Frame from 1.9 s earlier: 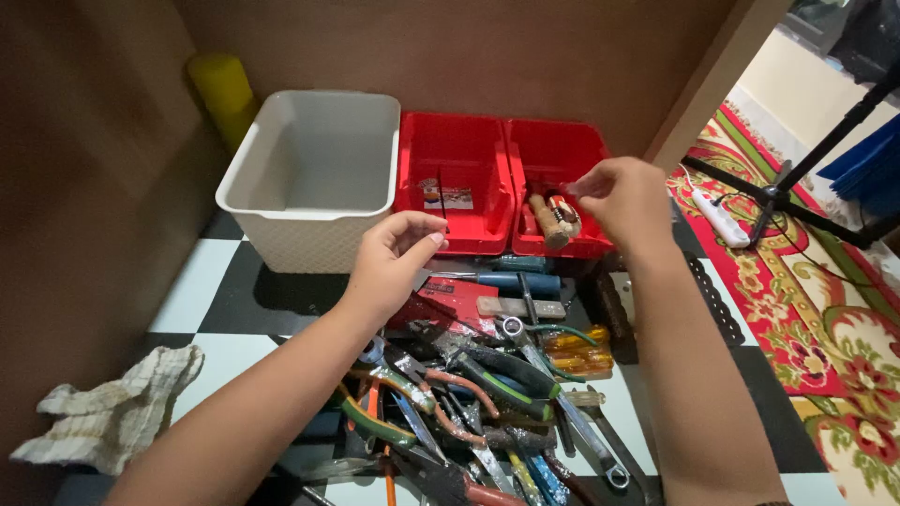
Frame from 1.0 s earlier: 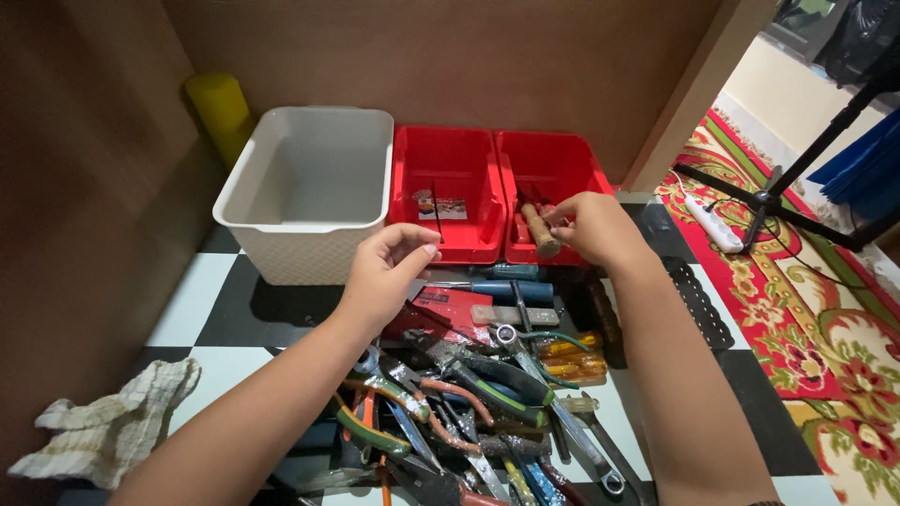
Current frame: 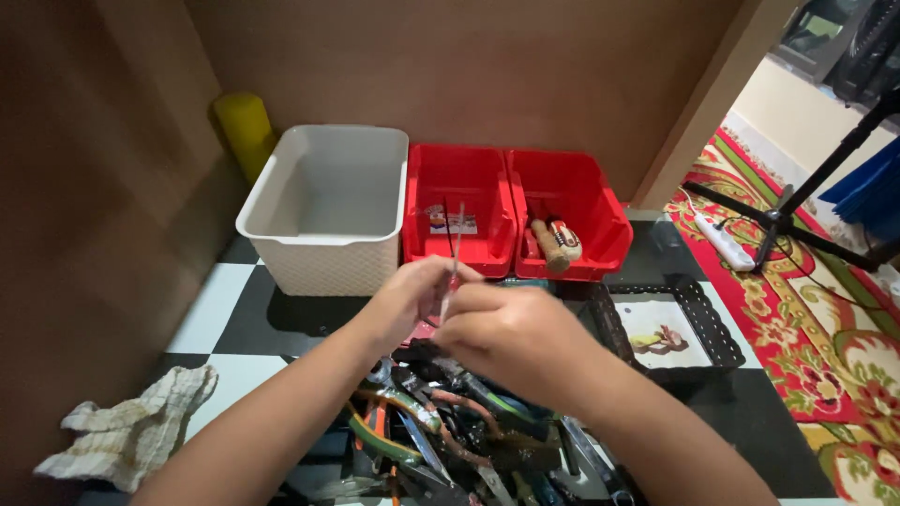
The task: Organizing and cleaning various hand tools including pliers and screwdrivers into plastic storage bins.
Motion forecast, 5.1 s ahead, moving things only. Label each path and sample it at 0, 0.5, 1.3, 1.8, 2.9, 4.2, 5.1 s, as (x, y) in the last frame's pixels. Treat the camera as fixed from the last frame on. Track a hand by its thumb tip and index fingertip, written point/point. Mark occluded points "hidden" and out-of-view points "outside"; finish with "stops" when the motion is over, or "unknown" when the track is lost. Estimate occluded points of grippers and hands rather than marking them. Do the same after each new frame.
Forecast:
thin long-shaft screwdriver: (454, 264) (433, 213) (412, 236) (391, 218) (383, 216) stops
wooden-handled chisel: (541, 233) (540, 238) (593, 154) (408, 225) (404, 241) stops
left hand: (443, 259)/(475, 282) (423, 244)/(437, 261) (420, 241)/(431, 253) (410, 245)/(431, 237) (420, 243)/(431, 243) (433, 252)/(411, 202) (426, 244)/(402, 195)
right hand: (449, 354)/(447, 342) (553, 258)/(566, 241) (636, 191)/(657, 181) (484, 277)/(494, 256) (496, 273)/(482, 267) (501, 268)/(490, 259) (499, 273)/(491, 254)

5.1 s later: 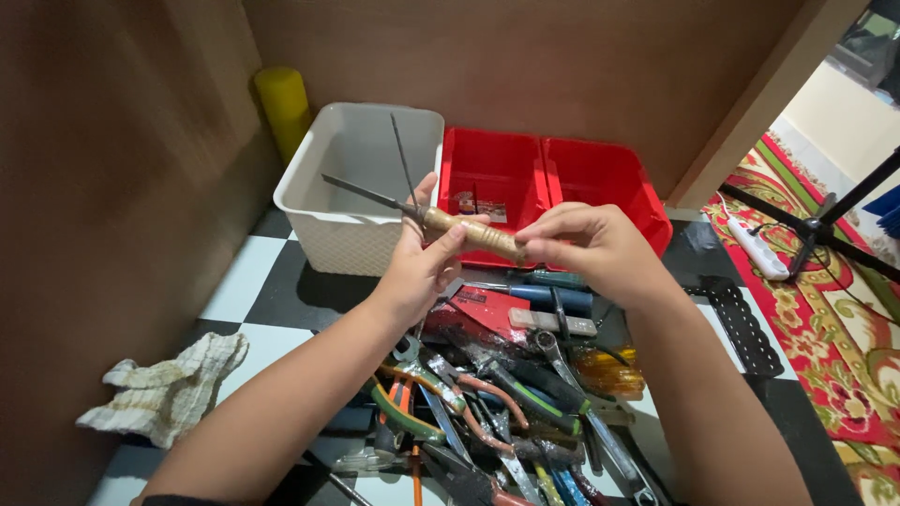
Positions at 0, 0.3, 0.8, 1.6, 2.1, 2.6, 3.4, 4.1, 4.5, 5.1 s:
thin long-shaft screwdriver: (413, 197) (411, 196) (409, 195) (403, 196) (411, 197) (431, 211) (429, 213) (435, 213) (428, 213) (426, 209)
wooden-handled chisel: (433, 218) (432, 217) (432, 217) (428, 217) (436, 219) (611, 146) (631, 230) hidden hidden hidden
stars-and-stripes screwdriver handle: (600, 228) (600, 228) (600, 228) (600, 228) (600, 228) (600, 228) (600, 228) (594, 229) (607, 201) (502, 207)
double-ended silver screwdriver shaft: hidden hidden hidden hidden hidden hidden hidden hidden (571, 201) (454, 176)
left hand: (455, 225)/(432, 175) (453, 224)/(431, 176) (455, 225)/(431, 176) (451, 226)/(428, 175) (460, 230)/(438, 178) (468, 235)/(486, 208) (467, 237)/(487, 212) (475, 241)/(491, 211) (470, 239)/(487, 219) (449, 215)/(487, 207)
right hand: (530, 258)/(521, 239) (529, 262)/(518, 241) (537, 239)/(519, 232) (548, 236)/(532, 226) (521, 266)/(504, 233) (685, 165)/(677, 141) (628, 234)/(633, 218) (583, 247)/(591, 220) (612, 202)/(617, 189) (539, 228)/(537, 198)

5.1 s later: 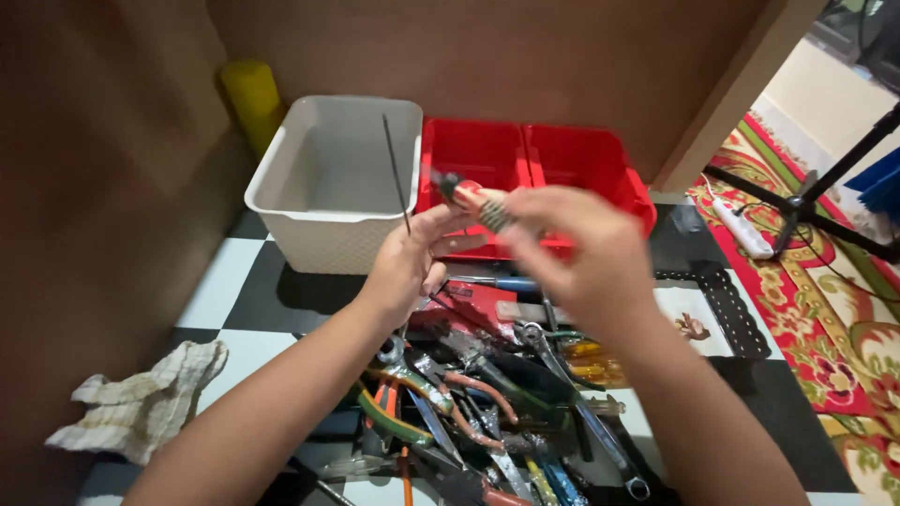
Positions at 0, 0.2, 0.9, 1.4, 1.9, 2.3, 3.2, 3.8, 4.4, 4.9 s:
thin long-shaft screwdriver: (402, 207) (399, 206) (465, 247) (452, 219) (434, 235) (436, 235) (435, 233) (436, 237) (465, 262) (460, 253)
stars-and-stripes screwdriver handle: (478, 204) (441, 248) (457, 305) (474, 269) (472, 273) (474, 274) (474, 276) (475, 270) (474, 295) (466, 294)
double-ended silver screwdriver shaft: (427, 173) (446, 139) (602, 158) (588, 159) (581, 171) (578, 175) (585, 172) (576, 174) (555, 192) (540, 205)
left hand: (426, 212)/(466, 202) (434, 215)/(454, 217) (481, 276)/(496, 274) (477, 275)/(487, 240) (478, 295)/(485, 259) (480, 296)/(487, 261) (478, 296)/(484, 263) (483, 292)/(487, 259) (489, 310)/(499, 263) (486, 299)/(492, 261)
right hand: (517, 224)/(514, 194) (470, 304)/(470, 277) (593, 154)/(580, 160) (590, 156)/(574, 158) (583, 173)/(564, 169) (579, 178)/(562, 174) (587, 182)/(560, 168) (569, 191)/(551, 171) (542, 206)/(544, 187) (513, 232)/(524, 213)

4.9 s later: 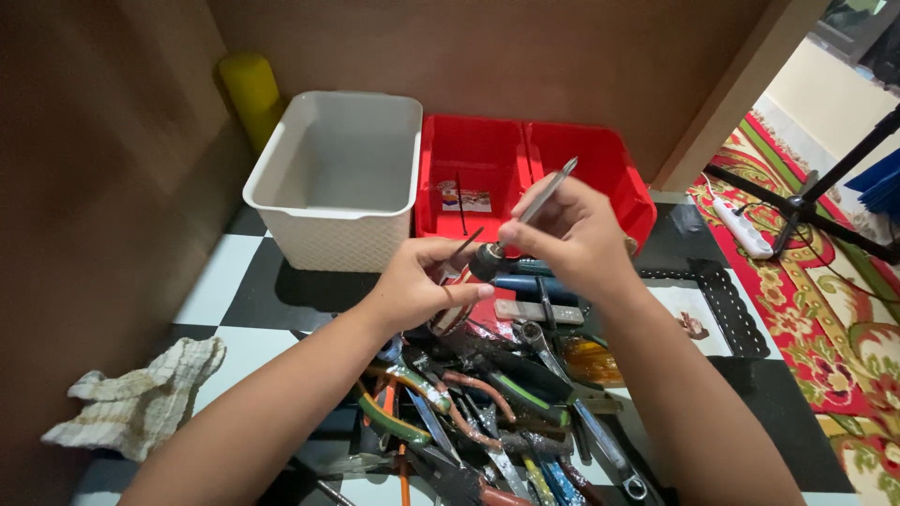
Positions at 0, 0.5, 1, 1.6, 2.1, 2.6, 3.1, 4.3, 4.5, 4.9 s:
thin long-shaft screwdriver: (458, 250) (460, 247) (450, 253) (397, 219) (391, 210) (393, 209) (394, 211) (419, 201) (573, 154) hidden
stars-and-stripes screwdriver handle: (464, 291) (462, 289) (470, 271) (497, 219) (693, 117) (612, 179) (587, 213) (568, 216) stops
double-ended silver screwdriver shaft: (539, 202) (531, 203) (507, 207) (382, 224) (564, 129) (588, 190) hidden hidden hidden hidden
left hand: (485, 296)/(491, 259) (485, 291)/(489, 259) (480, 285)/(489, 243) (451, 237)/(451, 206) (435, 222)/(447, 216) (439, 227)/(450, 222) (439, 232)/(450, 227) (438, 224)/(452, 207) (443, 230)/(461, 220) (449, 235)/(466, 229)
right hand: (512, 229)/(522, 210) (532, 197)/(520, 202) (501, 220)/(498, 213) (517, 246)/(511, 213) (700, 120)/(733, 88) (599, 193)/(614, 162) (590, 235)/(576, 208) (498, 238)/(493, 225) (603, 161)/(602, 145) (630, 175)/(637, 162)

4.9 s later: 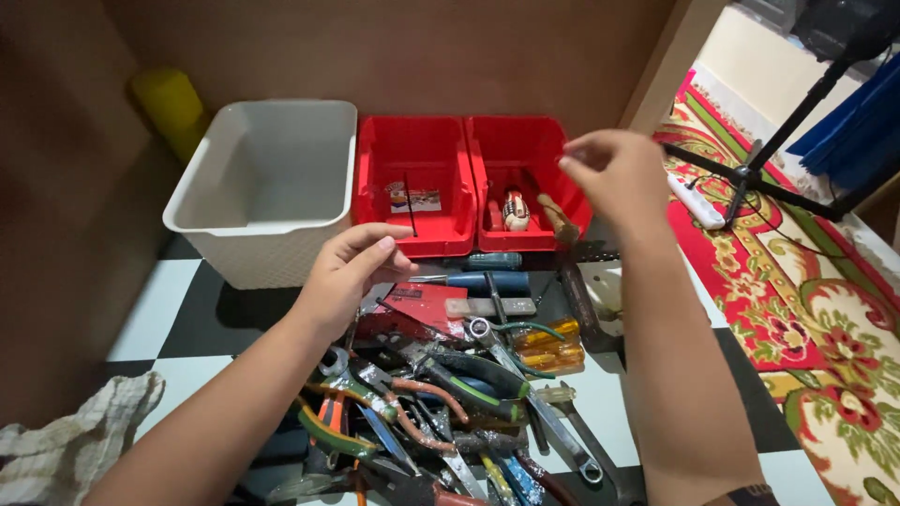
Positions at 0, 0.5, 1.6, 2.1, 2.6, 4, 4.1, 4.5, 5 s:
translucent plastic blade case: (491, 308) (491, 308) (462, 311) (446, 274) (420, 263) (420, 229) (424, 293) (418, 279) (419, 254)
white checked cloth: (73, 441) (73, 441) (73, 441) (73, 441) (73, 441) (130, 259) (262, 165) (428, 219) (483, 200)
left hand: (387, 241)/(406, 233) (389, 244)/(408, 234) (389, 244)/(410, 235) (401, 252)/(410, 230) (408, 263)/(421, 250) (395, 266)/(411, 239) (412, 260)/(422, 232) (407, 272)/(405, 226) (408, 255)/(404, 227)
right hand: (564, 163)/(571, 149) (538, 188)/(547, 172) (446, 324)/(447, 303) (429, 254)/(428, 232) (439, 206)/(431, 202) (100, 345)/(113, 307) (238, 266)/(243, 212) (430, 245)/(404, 190) (485, 213)/(467, 173)

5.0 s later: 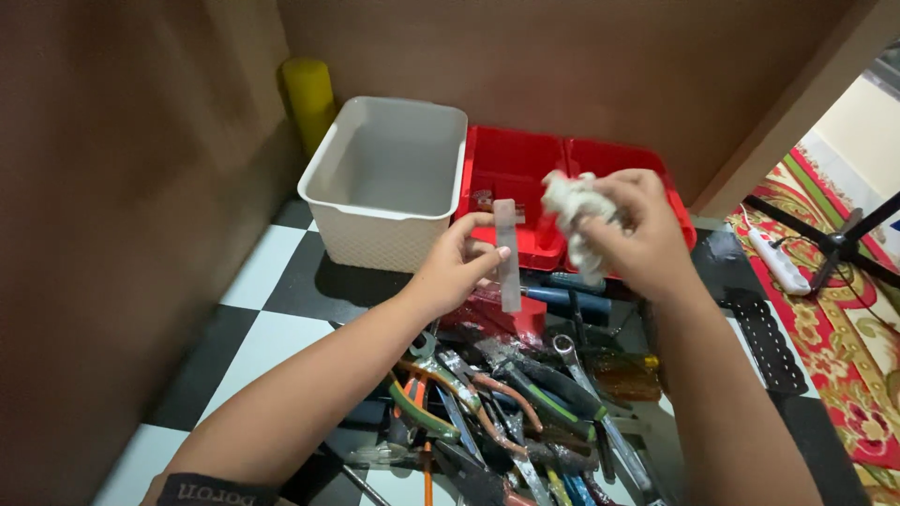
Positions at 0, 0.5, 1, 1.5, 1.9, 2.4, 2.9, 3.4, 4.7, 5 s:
translucent plastic blade case: (508, 256) (494, 231) (488, 238) (486, 223) (480, 231) (510, 248) (491, 233) (492, 233) (508, 244) (515, 258)
white checked cloth: (579, 215) (516, 269) (575, 269) (531, 265) (551, 260) (529, 249) (578, 303) (342, 244) (271, 312) (271, 312)
left hand: (505, 254)/(503, 228) (484, 230)/(485, 214) (479, 228)/(482, 208) (479, 224)/(475, 188) (478, 225)/(469, 183) (499, 247)/(504, 204) (481, 229)/(478, 191) (493, 237)/(486, 199) (510, 264)/(514, 224) (514, 281)/(523, 240)
right hand: (593, 225)/(583, 185) (539, 291)/(507, 266) (581, 274)/(564, 263) (530, 278)/(525, 258) (552, 270)/(550, 253) (532, 262)/(525, 234) (571, 320)/(565, 307) (343, 280)/(343, 213) (558, 229)/(551, 224) (548, 238)/(537, 233)

